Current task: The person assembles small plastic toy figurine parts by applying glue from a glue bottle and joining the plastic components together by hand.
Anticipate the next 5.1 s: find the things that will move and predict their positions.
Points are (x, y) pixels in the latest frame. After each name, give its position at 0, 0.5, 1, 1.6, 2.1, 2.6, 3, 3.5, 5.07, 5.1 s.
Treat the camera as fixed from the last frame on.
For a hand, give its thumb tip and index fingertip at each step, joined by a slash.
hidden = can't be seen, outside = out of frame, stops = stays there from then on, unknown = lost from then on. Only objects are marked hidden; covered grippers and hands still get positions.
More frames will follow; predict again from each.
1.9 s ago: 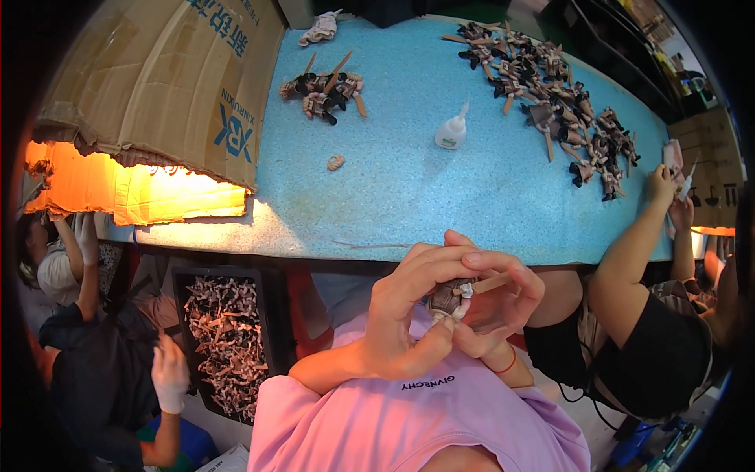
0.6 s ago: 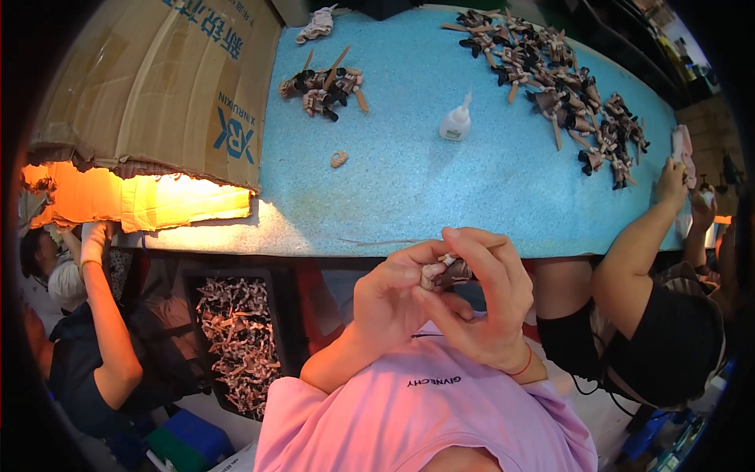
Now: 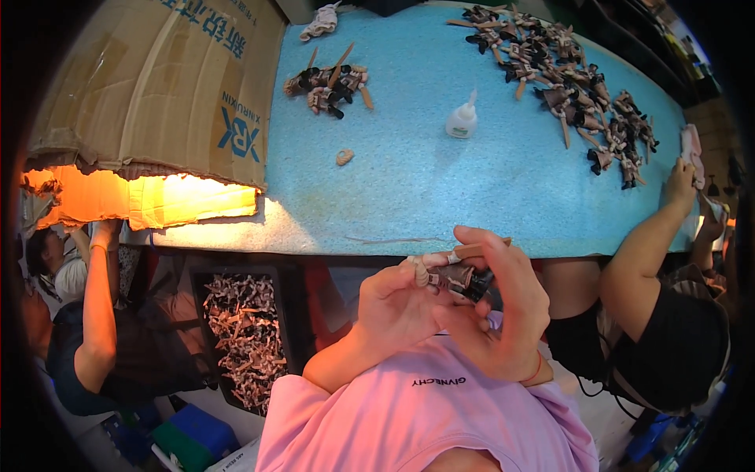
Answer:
toy figurine with sword: (454, 278) (459, 277) (474, 298) (464, 267) (464, 281) (466, 289) (467, 271) (470, 248) (368, 156) (355, 146)
left hand: (379, 267)/(443, 247) (398, 256)/(448, 255) (429, 285)/(470, 284) (410, 239)/(460, 248) (402, 258)/(461, 273) (423, 289)/(470, 276) (457, 300)/(450, 260) (458, 270)/(437, 245) (430, 280)/(422, 245) (428, 279)/(423, 244)
right hand: (433, 308)/(459, 238) (453, 291)/(500, 238) (463, 308)/(509, 258) (462, 299)/(483, 249) (466, 302)/(470, 258) (474, 307)/(472, 257) (472, 284)/(467, 253) (451, 258)/(446, 245) (401, 163)/(398, 143) (375, 152)/(371, 138)

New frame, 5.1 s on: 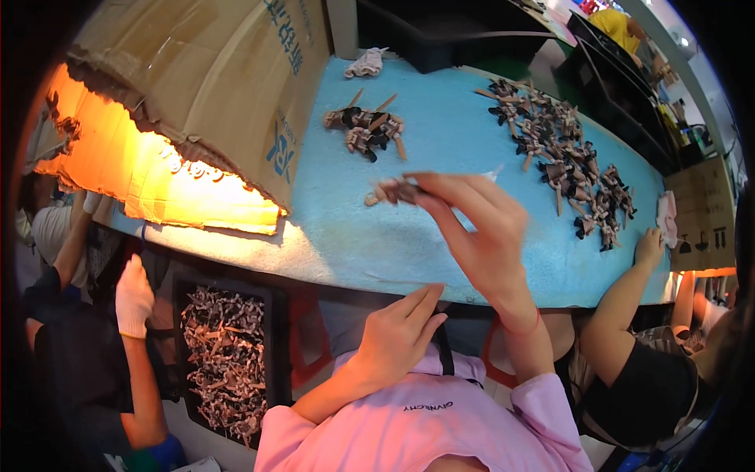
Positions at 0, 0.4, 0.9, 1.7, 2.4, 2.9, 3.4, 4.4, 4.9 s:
toy figurine with sword: (401, 191) (369, 133) (368, 146) stops
toy figurine with sword: hidden hidden hidden (533, 143) (514, 223) (498, 236) (435, 263) (394, 276) (389, 282)
white glue bottle: (487, 178) (487, 178) (487, 178) (487, 178) (487, 178) (487, 178) (487, 178) (522, 332) (503, 350)
left hand: (437, 319)/(438, 287) (412, 303)/(410, 279) (309, 252)/(305, 254) (422, 313)/(425, 307) (450, 306)/(456, 300) (486, 263)/(478, 233) (429, 274)/(442, 255) (397, 286)/(388, 257) (394, 289)/(380, 258)
right hand: (425, 201)/(428, 189) (378, 117)/(378, 102) (478, 224)/(469, 212) (528, 162)/(530, 137) (546, 227)/(553, 205) (497, 264)/(520, 226) (504, 217)/(521, 183) (501, 354)/(529, 321) (474, 367)/(508, 334)

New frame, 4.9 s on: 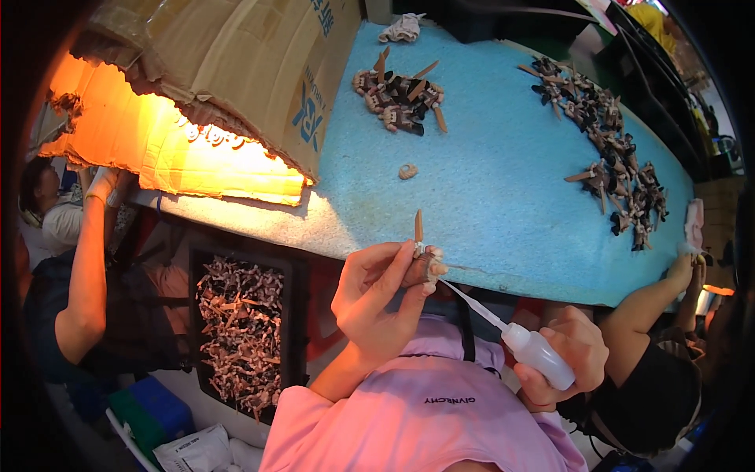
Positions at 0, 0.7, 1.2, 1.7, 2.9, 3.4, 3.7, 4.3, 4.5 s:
toy figurine with sword: (422, 269) (426, 271) (429, 273) (435, 291) (434, 294) (435, 293) stops
white glue bottle: (539, 356) (534, 358) (538, 357) (562, 350) (554, 365) stops
left hand: (426, 275)/(415, 242) (420, 275)/(420, 245) (427, 281)/(419, 247) (435, 280)/(437, 258) (428, 285)/(435, 263) (437, 292)/(438, 269) (440, 293)/(442, 270) stops
right hand: (504, 368)/(544, 338) (507, 373)/(541, 340) (499, 371)/(541, 342) (549, 374)/(568, 333) (518, 384)/(556, 348) (527, 382)/(562, 343) (517, 381)/(559, 346) stops

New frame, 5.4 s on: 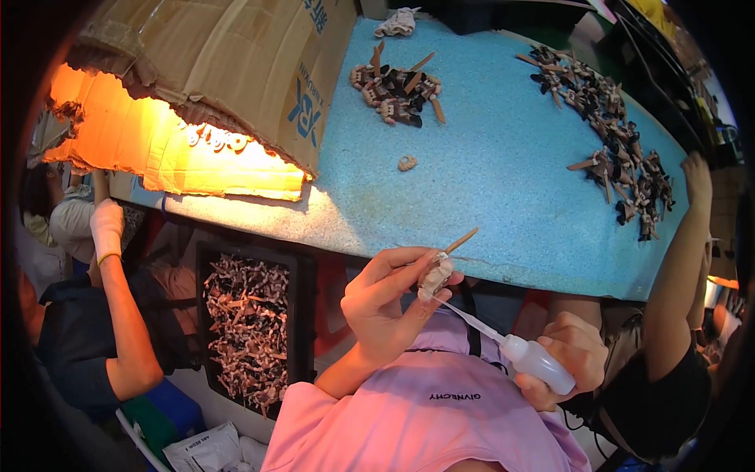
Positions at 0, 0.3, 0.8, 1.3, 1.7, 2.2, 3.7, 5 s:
toy figurine with sword: (435, 278) (445, 275) (443, 274) (439, 273) (437, 273) (428, 260) (376, 259) (426, 264)
white glue bottle: (539, 363) (554, 361) (551, 359) (545, 357) (554, 351) (583, 247) (506, 133) (506, 133)
small beige plastic part: (407, 163) (407, 163) (407, 163) (407, 163) (407, 163) (407, 163) (434, 200) (446, 268)
left hand: (445, 291)/(439, 257) (455, 292)/(453, 256) (452, 289)/(450, 253) (447, 289)/(446, 256) (449, 291)/(444, 266) (433, 279)/(427, 247) (389, 270)/(369, 253) (411, 271)/(410, 253)
right hand: (501, 381)/(542, 350) (518, 382)/(558, 350) (514, 378)/(556, 346) (511, 374)/(547, 343) (519, 366)/(552, 335) (593, 257)/(576, 224) (451, 203)/(436, 193) (456, 271)/(469, 244)

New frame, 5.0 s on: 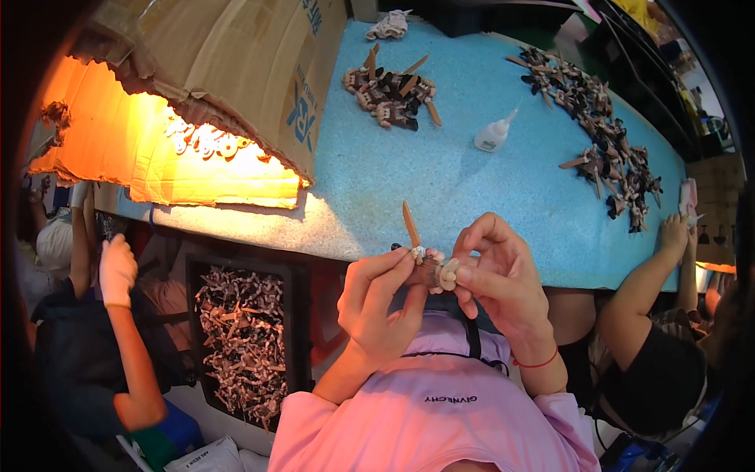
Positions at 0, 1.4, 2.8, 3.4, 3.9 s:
toy figurine with sword: (425, 270) (443, 268) (480, 280) (478, 274) (484, 289)
small beige plastic part: (449, 274) (459, 281) (495, 291) (461, 283) (461, 287)
left hand: (410, 277)/(410, 260) (437, 293)/(435, 244) (465, 302)/(481, 249) (442, 276)/(481, 251) (431, 274)/(491, 277)
right hand: (458, 275)/(467, 248) (466, 284)/(487, 264) (492, 292)/(499, 236) (500, 291)/(511, 234) (489, 304)/(506, 259)

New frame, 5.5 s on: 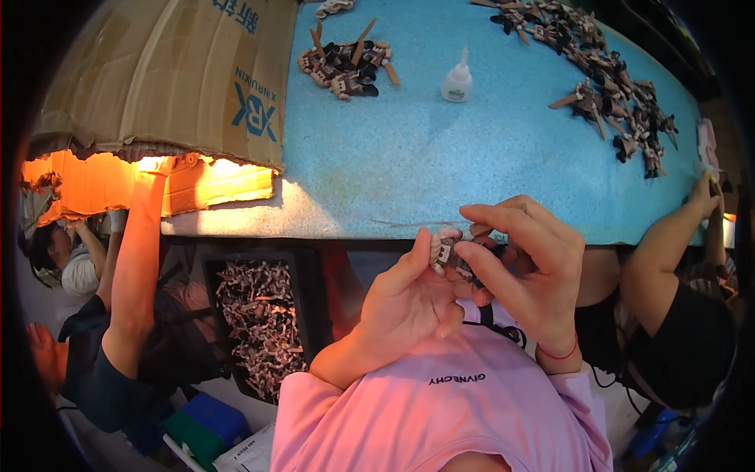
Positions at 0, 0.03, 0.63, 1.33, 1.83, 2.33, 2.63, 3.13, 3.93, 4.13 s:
toy figurine with sword: (458, 255) (458, 254) (453, 274) (457, 284) (465, 280) (473, 277) (471, 277) (464, 269) (463, 264) (471, 267)
small beige plastic part: (435, 253) (436, 252) (454, 292) (469, 299) (478, 294) (484, 294) (483, 293) (478, 284) (478, 280) (485, 284)
left hand: (406, 228)/(468, 232) (406, 229)/(467, 233) (475, 308)/(466, 230) (450, 304)/(458, 243) (451, 303)/(463, 237) (460, 294)/(469, 239) (460, 288)/(466, 234) (454, 285)/(464, 230) (454, 282)/(461, 226) (461, 284)/(469, 225)
right hand: (469, 251)/(474, 213) (469, 252)/(474, 213) (476, 302)/(485, 199) (479, 307)/(450, 240) (486, 301)/(460, 235) (489, 290)/(484, 185) (485, 291)/(480, 188) (481, 284)/(480, 180) (482, 283)/(481, 175) (485, 281)/(496, 167)

